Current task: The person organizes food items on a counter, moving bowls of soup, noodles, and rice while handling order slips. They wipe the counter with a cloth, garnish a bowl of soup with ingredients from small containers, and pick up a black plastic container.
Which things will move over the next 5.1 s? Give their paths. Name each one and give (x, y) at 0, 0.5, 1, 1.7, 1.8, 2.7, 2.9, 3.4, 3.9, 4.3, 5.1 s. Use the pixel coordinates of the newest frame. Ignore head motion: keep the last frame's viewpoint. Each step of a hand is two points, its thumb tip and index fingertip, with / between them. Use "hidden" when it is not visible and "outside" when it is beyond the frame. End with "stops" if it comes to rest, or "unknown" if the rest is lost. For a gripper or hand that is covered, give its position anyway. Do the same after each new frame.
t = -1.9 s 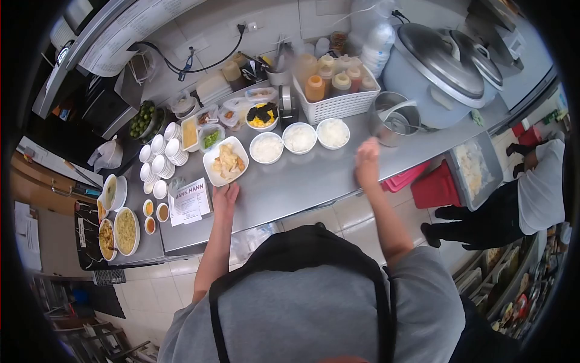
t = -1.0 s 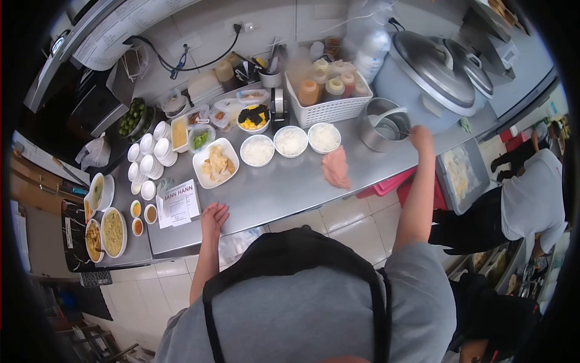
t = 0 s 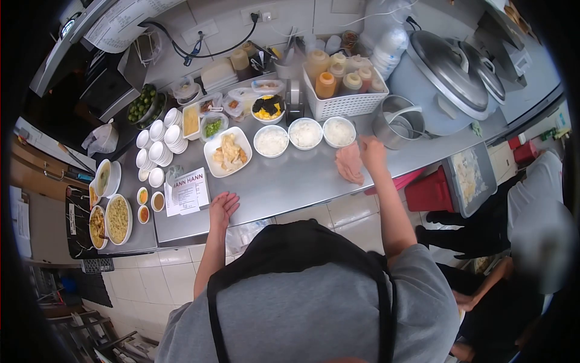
white bowl of noodle soup on a plate: hidden (380, 160) (380, 160) (380, 160) (380, 160) (379, 161) (380, 162) (378, 164) (379, 166) (330, 181) (242, 193)
pink cloth: (349, 163) (349, 163) (349, 163) (349, 163) (349, 163) (349, 163) (349, 163) (349, 163) (349, 163) (349, 163) (334, 155)
left hand: (224, 194)/(228, 190) (225, 194)/(228, 190) (224, 194)/(227, 191) (265, 182)/(269, 180) (296, 177)/(300, 176) (360, 153)/(363, 146) (359, 156)/(360, 153) (345, 156)/(343, 156) (354, 153)/(356, 151) (295, 171)/(301, 166) (208, 189)/(217, 187)
right hand: (365, 143)/(361, 138) (364, 148)/(361, 142) (400, 116)/(402, 115) (425, 136)/(424, 141) (421, 146)/(419, 150) (398, 176)/(395, 176) (398, 179)/(394, 177) (415, 160)/(406, 159) (410, 160)/(400, 161) (368, 170)/(357, 170) (307, 164)/(309, 157)

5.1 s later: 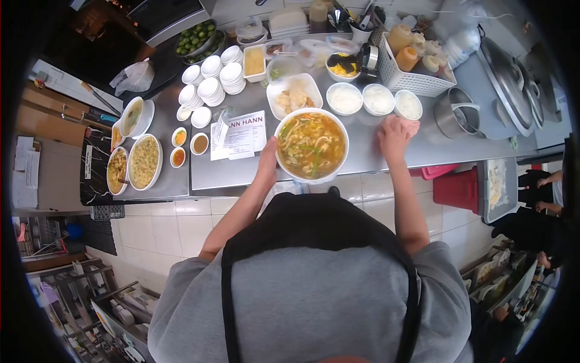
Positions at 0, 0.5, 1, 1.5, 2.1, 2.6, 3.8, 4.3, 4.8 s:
pink cloth: (402, 127) (355, 127) (372, 143) (382, 145) stops
metal spoon: hidden hidden hidden hidden (466, 116) (346, 125) (343, 137) (320, 135) (333, 136)
left hand: (274, 135)/(281, 134) (274, 130)/(286, 130) (279, 134)/(293, 131) (281, 136)/(293, 134) (279, 136)/(291, 134) (279, 137)/(289, 137) (279, 137)/(286, 137) (278, 137)/(287, 138) (277, 135)/(281, 137)
right hand: (380, 130)/(383, 124) (351, 127)/(346, 117) (392, 143)/(390, 135) (460, 108)/(460, 107) (472, 123)/(470, 116) (365, 133)/(363, 132) (363, 136)/(356, 133) (336, 133)/(328, 130) (367, 146)/(358, 137)

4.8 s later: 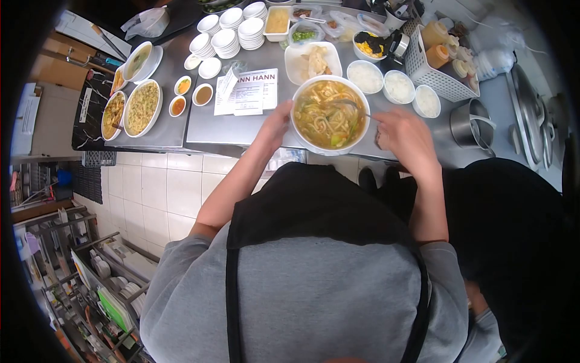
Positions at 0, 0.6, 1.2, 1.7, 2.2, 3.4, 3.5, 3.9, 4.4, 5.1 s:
pink cloth: (383, 138) (383, 138) (383, 138) (383, 138) (437, 106) (387, 135) (387, 128) (379, 160) (386, 90) (386, 90)
metal spoon: (353, 108) (365, 111) (454, 109) (476, 119) hidden hidden hidden hidden hidden hidden
left hand: (290, 97)/(292, 101) (199, 161)/(206, 148) (162, 102)/(163, 91) (395, 34)/(420, 55) (407, 41)/(430, 60) (283, 108)/(286, 104) (293, 115)/(295, 107) (296, 120)/(294, 106) (250, 167)/(252, 174) (232, 215)/(230, 215)
right hand: (388, 127)/(379, 116) (389, 138)/(384, 125) (460, 138)/(459, 128) (472, 119)/(474, 120) (434, 111)/(433, 105) (381, 128)/(380, 124) (382, 121)/(379, 118) (380, 151)/(376, 147) (339, 44)/(336, 41) (295, 34)/(296, 32)

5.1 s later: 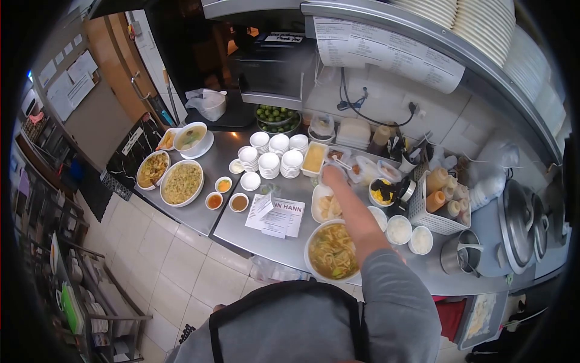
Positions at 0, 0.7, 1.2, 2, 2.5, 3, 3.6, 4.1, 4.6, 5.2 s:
pink cloth: (370, 262) (370, 262) (370, 262) (370, 262) (370, 262) (370, 262) (370, 262) (370, 262) (372, 286) (404, 287)
left hand: (229, 305)/(227, 304) (233, 291)/(232, 291) (240, 277)/(238, 276) (232, 289)/(230, 290) (228, 305)/(227, 308) (230, 293)/(229, 294) (237, 287)/(234, 287) (252, 268)/(249, 269) (248, 278)/(246, 276) (252, 279)/(251, 277)
right hand: (325, 174)/(326, 172) (333, 169)/(333, 167) (344, 236)/(340, 232) (341, 188)/(340, 182) (330, 152)/(330, 150) (332, 149)/(333, 146) (357, 199)/(354, 194) (349, 238)/(350, 237) (383, 253)/(384, 247) (425, 276)/(424, 271)

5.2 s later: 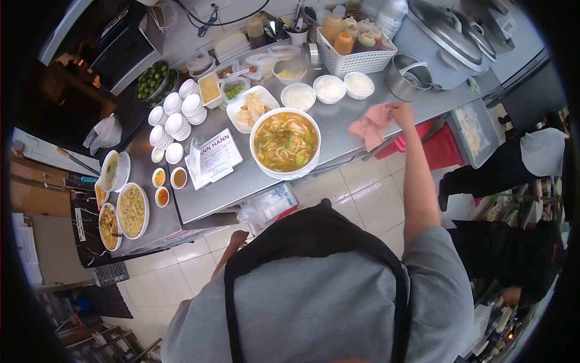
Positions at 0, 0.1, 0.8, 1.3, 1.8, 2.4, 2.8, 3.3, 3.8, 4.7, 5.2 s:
pink cloth: (372, 125) (368, 122) (417, 107) (400, 107) (382, 76) (458, 114) (423, 112) (359, 146) (361, 129) (356, 121) (356, 120)
left hand: (250, 234)/(247, 233) (249, 235)/(247, 235) (271, 211)/(268, 213) (247, 210)/(244, 212) (242, 215)/(239, 213) (270, 225)/(266, 222) (274, 221)/(269, 223) (261, 245)/(260, 250) (259, 296)/(262, 302) unknown
right hand: (387, 111)/(383, 108) (374, 115)/(375, 111) (412, 110)/(410, 105) (392, 111)/(400, 101) (374, 84)/(375, 73) (455, 113)/(456, 116) (414, 117)/(419, 103) (363, 136)/(357, 131) (354, 123)/(354, 121) (349, 117)/(354, 108) (352, 116)/(355, 101)

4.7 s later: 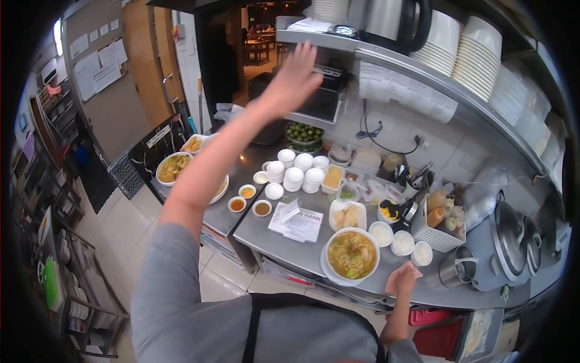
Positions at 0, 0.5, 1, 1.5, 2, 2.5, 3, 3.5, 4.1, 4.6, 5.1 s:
pink cloth: (401, 277) (401, 279) (399, 281) (422, 291) (376, 285) (426, 284) (415, 278) (426, 284) stops
left hand: (317, 79)/(312, 48) (376, 7)/(354, 5) (366, 3)/outside (328, 188)/(332, 186) (330, 201)/(334, 203) (317, 198)/(321, 203) (334, 197)/(335, 200) (379, 207)/(377, 210) (417, 234)/(414, 237) (405, 227)/(402, 230) (401, 224)/(398, 226)
right hand: (400, 271)/(408, 267) (402, 271)/(412, 263) (400, 273)/(405, 267) (428, 279)/(430, 274) (379, 284)/(382, 275) (426, 277)/(430, 274) (426, 275)/(426, 271) (429, 319)/(430, 318) (415, 304)/(412, 298) stops

